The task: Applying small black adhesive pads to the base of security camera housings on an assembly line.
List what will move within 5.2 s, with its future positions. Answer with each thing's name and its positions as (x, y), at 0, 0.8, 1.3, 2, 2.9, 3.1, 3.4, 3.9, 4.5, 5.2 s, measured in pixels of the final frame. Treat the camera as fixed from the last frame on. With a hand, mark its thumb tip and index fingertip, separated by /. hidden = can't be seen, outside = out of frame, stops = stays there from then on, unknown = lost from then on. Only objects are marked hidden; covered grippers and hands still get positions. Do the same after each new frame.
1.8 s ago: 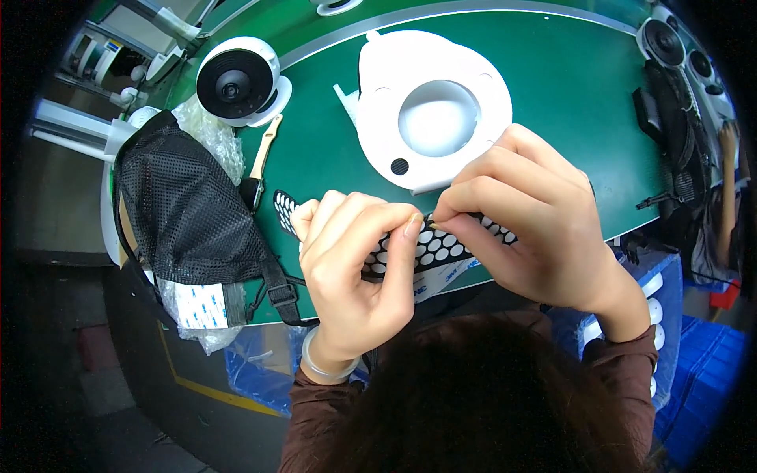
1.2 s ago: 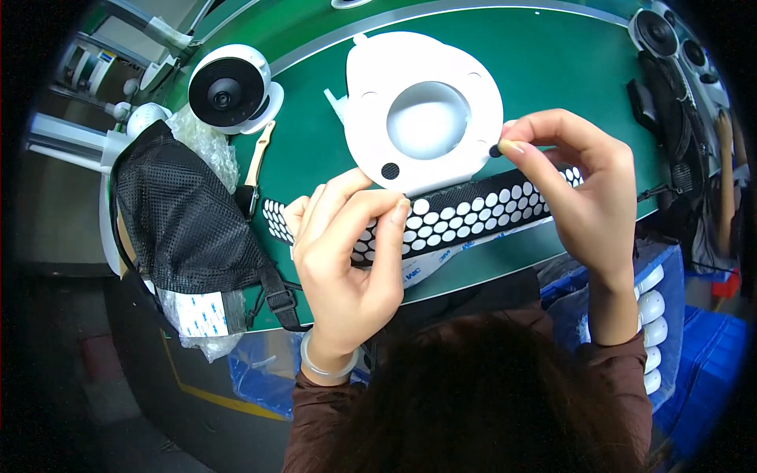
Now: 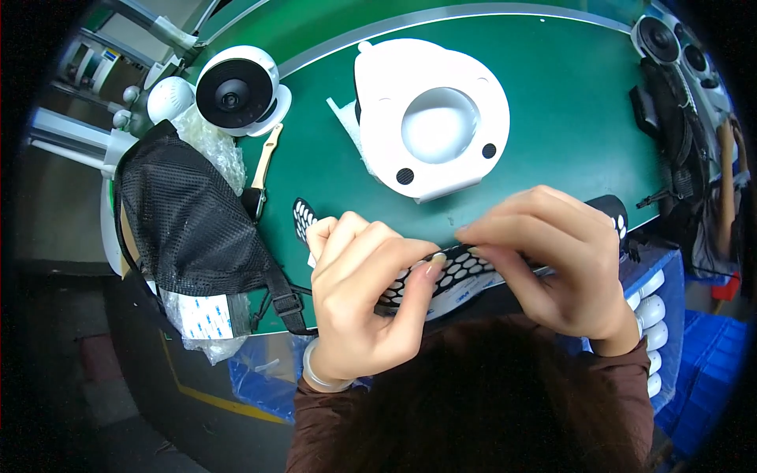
black strip of adhesive pads: (464, 267) (459, 254) (468, 209) (468, 207) (451, 259) (446, 264) (446, 258) (436, 253) (433, 247) (458, 227)
small black adhesive pad: hidden (447, 237) (505, 94) (485, 94) (478, 95) stops
small black adhesive pad: hidden hidden hidden hidden hidden hidden (435, 235) (420, 228) (414, 225) (389, 118)
left hand: (427, 266)/(429, 253) (424, 248)/(427, 238) (410, 219)/(406, 206) (410, 220)/(408, 208) (403, 261)/(413, 245) (408, 249)/(414, 244) (411, 241)/(415, 237) (400, 231)/(401, 231) (393, 224)/(393, 224) (413, 218)/(412, 211)
right hand: (488, 250)/(481, 238) (470, 240)/(470, 227) (520, 92)/(516, 89) (492, 86)/(495, 86) (482, 248)/(472, 231) (473, 249)/(467, 236) (463, 239)/(463, 222) (452, 236)/(445, 219) (444, 224)/(442, 211) (411, 110)/(419, 102)

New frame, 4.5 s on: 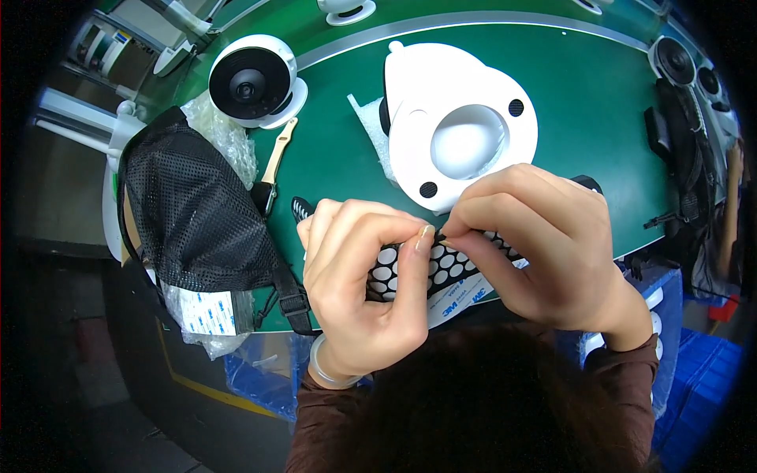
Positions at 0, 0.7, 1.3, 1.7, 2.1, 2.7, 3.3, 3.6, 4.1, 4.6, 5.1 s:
white round camera housing: (459, 124) (458, 125) (446, 118) outside outside outside stops
white round camera housing: (345, 9) (345, 9) (345, 9) (345, 9) (345, 9) outside (485, 21) (439, 131) stops
black strip of adhesive pads: (455, 260) (480, 241) (494, 232) (465, 235) (474, 232) (480, 235) (480, 232) (496, 247) (466, 275) stops
small black adhesive pad: (514, 168) (514, 168) (514, 168) (355, 31) hidden hidden hidden hidden hidden hidden hidden
small black adhesive pad: (516, 108) (516, 108) (516, 108) outside hidden hidden hidden hidden hidden hidden hidden
small black adhesive pad: (439, 238) (426, 128) (423, 122) outside hidden hidden hidden hidden hidden hidden hidden
left hand: (416, 234)/(417, 235) (436, 228)/(436, 221) (432, 223)/(430, 218) (391, 256)/(388, 260) (404, 254)/(399, 255) (396, 261)/(397, 263) (403, 243)/(403, 241) (431, 239)/(432, 233) (406, 259)/(403, 257) (440, 261)/(436, 261) (438, 252)/(435, 260)
right hand: (467, 238)/(469, 226) (448, 122)/(457, 114) (431, 116)/(432, 45) outside (389, 2)/(377, 5) outside outside/(455, 14) (368, 102)/(427, 99) (483, 274)/(490, 256) (479, 259)/(483, 251) (483, 254)/(481, 248)

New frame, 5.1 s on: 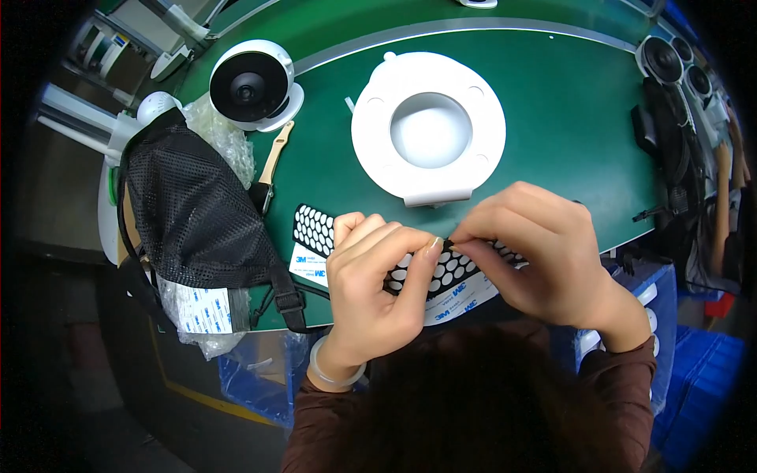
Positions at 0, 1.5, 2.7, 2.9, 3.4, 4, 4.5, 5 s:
white round camera housing: (428, 128) (457, 115) (455, 129) stops
black strip of adhesive pads: (457, 265) (468, 225) (477, 268) (480, 268) (476, 266) (473, 257) (476, 236) (485, 223)
small black adhesive pad: (448, 242) (443, 182) (425, 186) stops
small black adhesive pad: hidden hidden hidden (476, 247) (471, 241) (465, 237) (522, 230) (514, 159)
left hand: (430, 244)/(427, 251) (447, 213)/(440, 211) (447, 258)/(454, 248) (450, 255)/(458, 244) (445, 252)/(447, 242) (438, 246)/(441, 233) (428, 240)/(429, 225) (439, 227)/(439, 216)
right hand: (474, 245)/(471, 237) (462, 173)/(465, 163) (503, 250)/(499, 232) (498, 251)/(499, 234) (493, 243)/(493, 233) (490, 240)/(490, 225) (528, 224)/(534, 213) (523, 155)/(524, 152)

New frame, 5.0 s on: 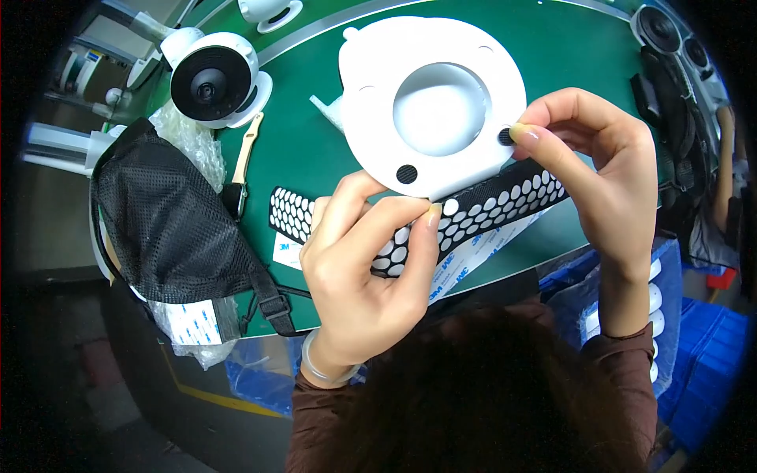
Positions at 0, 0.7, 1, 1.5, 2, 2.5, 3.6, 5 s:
black strip of adhesive pads: (475, 213) (464, 267) (466, 266) (463, 261) (457, 258) (461, 255) (469, 219) (458, 265)
small black adhesive pad: hidden hidden hidden hidden (453, 234) (455, 236) (512, 191) (479, 63)
left hand: (423, 220)/(421, 208) (415, 279)/(422, 260) (429, 261)/(436, 245) (425, 252)/(433, 244) (417, 247)/(427, 236) (421, 247)/(429, 232) (402, 231)/(404, 216) (415, 261)/(425, 242)
right hand: (517, 132)/(517, 128) (496, 259)/(489, 226) (491, 249)/(496, 229) (491, 244)/(493, 226) (479, 239)/(480, 228) (478, 238)/(489, 226) (526, 178)/(532, 161) (488, 249)/(488, 229)

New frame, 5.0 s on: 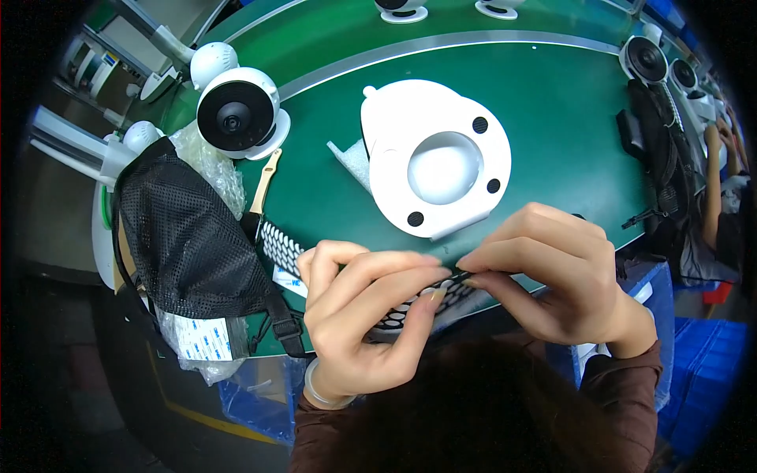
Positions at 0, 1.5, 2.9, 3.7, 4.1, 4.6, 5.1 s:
white round camera housing: (435, 157) (422, 156) outside outside stops
white round camera housing: (214, 64) (214, 64) (214, 64) (214, 64) outside (466, 157) (475, 154)
black strip of adhesive pads: (457, 291) (465, 256) (452, 279) (459, 279) (450, 280) (502, 267) (476, 295)
left hand: (420, 288)/(430, 272) (425, 257)/(425, 247) (389, 294)/(393, 277) (398, 299)/(400, 278) (397, 294)/(402, 273) (448, 264)/(452, 252) (425, 294)/(430, 281)
right hand: (482, 278)/(481, 261) (429, 144)/(437, 138) (436, 8)/(434, 4) (385, 16)/outside outside (453, 107)/(456, 103) (509, 291)/(500, 262)

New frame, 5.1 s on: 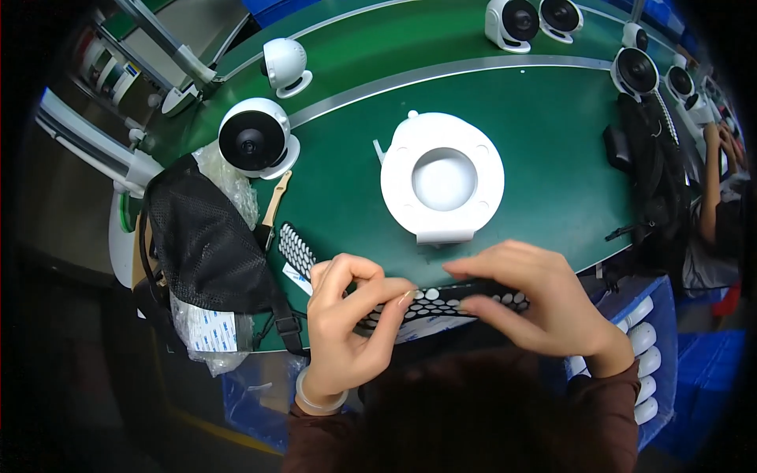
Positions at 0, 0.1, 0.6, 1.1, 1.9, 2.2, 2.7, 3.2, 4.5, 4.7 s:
white round camera housing: (441, 176) (441, 176) (441, 176) (441, 176) (457, 174) (457, 175) (438, 198) (435, 200) (453, 203) (454, 201)
black strip of adhesive pads: (447, 299) (451, 299) (452, 298) (450, 296) (467, 282) (464, 281) (455, 306) (459, 318) (491, 282) (492, 279)
small black adhesive pad: hidden hidden (448, 283) (447, 281) (436, 231) (434, 231) (421, 254) stops
small black adhesive pad: hidden hidden hidden hidden hidden hidden hidden (457, 302) (509, 246) (500, 243)
left hand: (403, 298)/(406, 286) (422, 305)/(427, 287) (427, 293)/(426, 284) (427, 289)/(426, 281) (454, 280)/(456, 265) (453, 280)/(456, 265) (424, 314)/(431, 296) (434, 314)/(438, 305) (457, 295)/(455, 284) (459, 292)/(456, 280)
right hand: (478, 297)/(468, 270) (471, 291)/(465, 273) (465, 284)/(469, 276) (463, 278)/(467, 270) (461, 226)/(456, 220) (454, 226)/(455, 223) (480, 306)/(472, 273) (476, 306)/(473, 296) (523, 243)/(524, 237) (512, 242)/(514, 237)

